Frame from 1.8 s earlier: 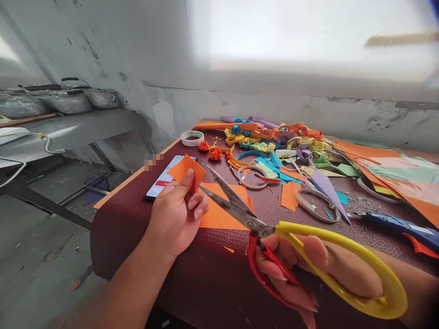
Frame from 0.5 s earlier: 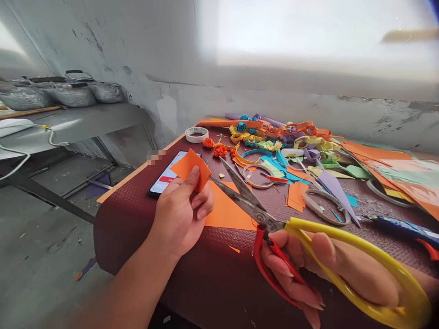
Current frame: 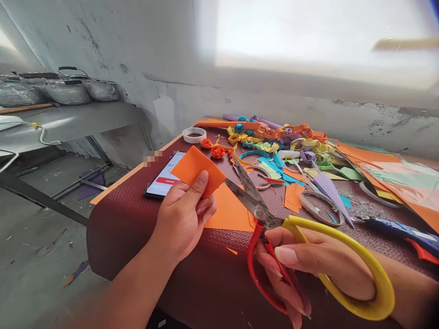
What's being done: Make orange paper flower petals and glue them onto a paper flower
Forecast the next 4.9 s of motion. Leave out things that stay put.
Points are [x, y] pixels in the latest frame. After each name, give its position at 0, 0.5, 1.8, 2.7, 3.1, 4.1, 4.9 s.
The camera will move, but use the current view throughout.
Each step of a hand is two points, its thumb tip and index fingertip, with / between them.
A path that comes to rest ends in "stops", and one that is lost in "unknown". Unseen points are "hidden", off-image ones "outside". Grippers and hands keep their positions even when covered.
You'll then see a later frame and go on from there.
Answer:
small orange paper square: [199, 170] [202, 170] hidden [231, 202] [247, 224] [261, 192] [257, 197]
scissors with red and yellow handles: [283, 234] [284, 232] [292, 234] [259, 204] [262, 211] stops
right hand: [280, 253]/[279, 283] [279, 251]/[284, 277] [300, 269]/[296, 288] [260, 210]/[273, 208] [280, 226]/[260, 228] [273, 203]/[278, 204] [269, 194]/[281, 192]

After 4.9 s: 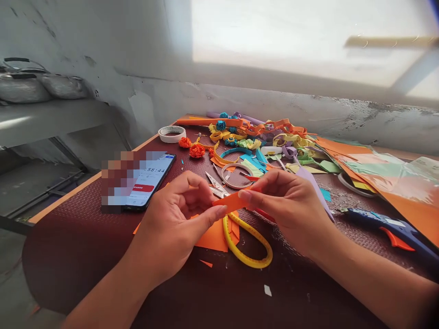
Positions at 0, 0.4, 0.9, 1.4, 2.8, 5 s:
small orange paper square: [230, 202] [230, 203] [232, 204] [230, 200] [226, 194] [233, 181]
left hand: [231, 208]/[211, 202] [239, 213]/[226, 179] [239, 209]/[230, 190] [239, 210]/[225, 187] [228, 201]/[206, 187] [238, 218]/[248, 219]
right hand: [239, 199]/[257, 194] [233, 206]/[246, 182] [240, 196]/[246, 179] [242, 191]/[238, 207] [251, 181]/[239, 199] [252, 195]/[257, 178]

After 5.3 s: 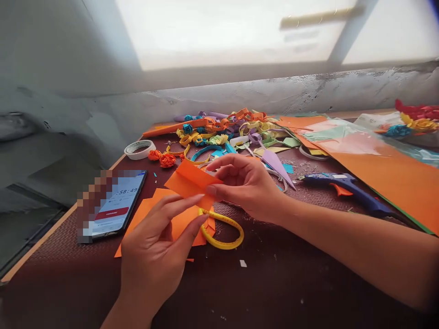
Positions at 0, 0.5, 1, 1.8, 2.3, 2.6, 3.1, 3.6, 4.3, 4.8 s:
small orange paper square: [194, 184] [189, 191] [186, 191] [187, 200] [188, 199] [187, 197] [196, 186] [196, 199] [198, 194] [200, 184]
left hand: [206, 212]/[201, 199] [202, 208]/[193, 210] [201, 204]/[184, 211] [201, 201]/[162, 168] [205, 204]/[166, 166] [200, 208]/[148, 167] [192, 204]/[196, 214] [185, 201]/[188, 219] [193, 201]/[196, 230] [204, 202]/[203, 219]
right hand: [205, 200]/[211, 174] [202, 198]/[202, 177] [198, 203]/[198, 185] [199, 208]/[196, 183] [204, 204]/[200, 182] [202, 208]/[200, 185] [199, 220]/[191, 173] [204, 217]/[203, 219] [194, 230]/[211, 211] [198, 212]/[218, 185]

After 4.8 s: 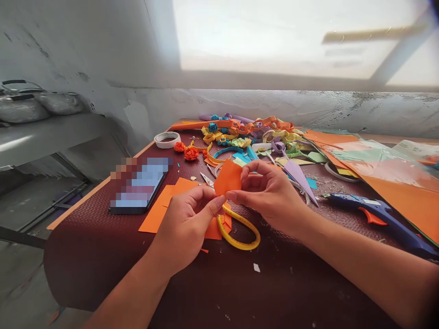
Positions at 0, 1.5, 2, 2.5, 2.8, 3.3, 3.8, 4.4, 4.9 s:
small orange paper square: [228, 178] [218, 190] [218, 183] [217, 183] [219, 185] [218, 186] [218, 183] [222, 185] [227, 181]
left hand: [230, 196]/[225, 211] [212, 188]/[204, 177] [222, 203]/[221, 205] [221, 201]/[217, 206] [221, 202]/[206, 203] [226, 195]/[198, 167] [217, 190]/[218, 207] [216, 193]/[218, 220] [227, 198]/[228, 216]
right hand: [227, 202]/[244, 183] [223, 214]/[227, 210] [222, 216]/[231, 202] [220, 211]/[230, 198] [221, 210]/[236, 185] [226, 205]/[240, 179] [231, 201]/[231, 191] [227, 211]/[220, 213] [226, 213]/[239, 200]

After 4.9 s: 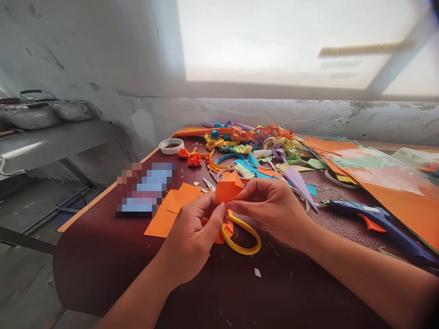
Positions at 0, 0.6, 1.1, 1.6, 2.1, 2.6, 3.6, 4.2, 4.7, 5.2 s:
small orange paper square: [229, 186] [227, 184] [228, 201] [223, 197] [226, 195] [226, 196] [222, 190] stops
left hand: [230, 203]/[230, 220] [225, 199]/[225, 215] [222, 204]/[219, 213] [217, 201]/[218, 199] [226, 212]/[224, 204] [226, 213]/[222, 211] [224, 209]/[213, 194] [227, 208]/[218, 193] [225, 207]/[220, 209] [226, 203]/[217, 206]
right hand: [229, 217]/[241, 205] [231, 204]/[248, 189] [233, 197]/[234, 193] [230, 216]/[224, 202] [233, 214]/[243, 197] [231, 209]/[229, 204] [229, 207]/[232, 203] [229, 206]/[231, 201] [228, 202]/[231, 201] [227, 201]/[234, 202]

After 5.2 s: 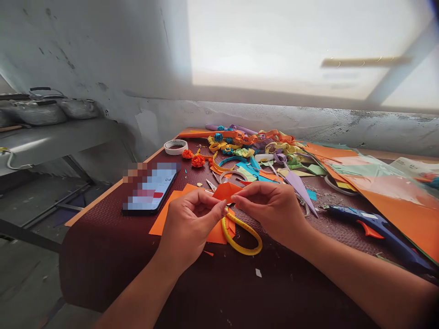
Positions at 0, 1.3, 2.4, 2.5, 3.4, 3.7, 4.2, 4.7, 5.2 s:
small orange paper square: [226, 192] [230, 215] [226, 209] [225, 211] [234, 205] [233, 209] [226, 200] [233, 201] [220, 200]
left hand: [231, 204]/[222, 206] [232, 214]/[222, 186] [222, 201]/[218, 206] [219, 199]/[216, 204] [235, 222]/[230, 223] [235, 224]/[232, 219] [227, 211]/[221, 213] [232, 213]/[225, 217] [228, 206]/[220, 212]
right hand: [231, 202]/[238, 203] [230, 214]/[225, 189] [230, 220]/[226, 212] [227, 235]/[220, 212] [241, 199]/[239, 194] [236, 203]/[235, 202] [233, 215]/[234, 212] [234, 209]/[236, 197] [229, 211]/[227, 207]

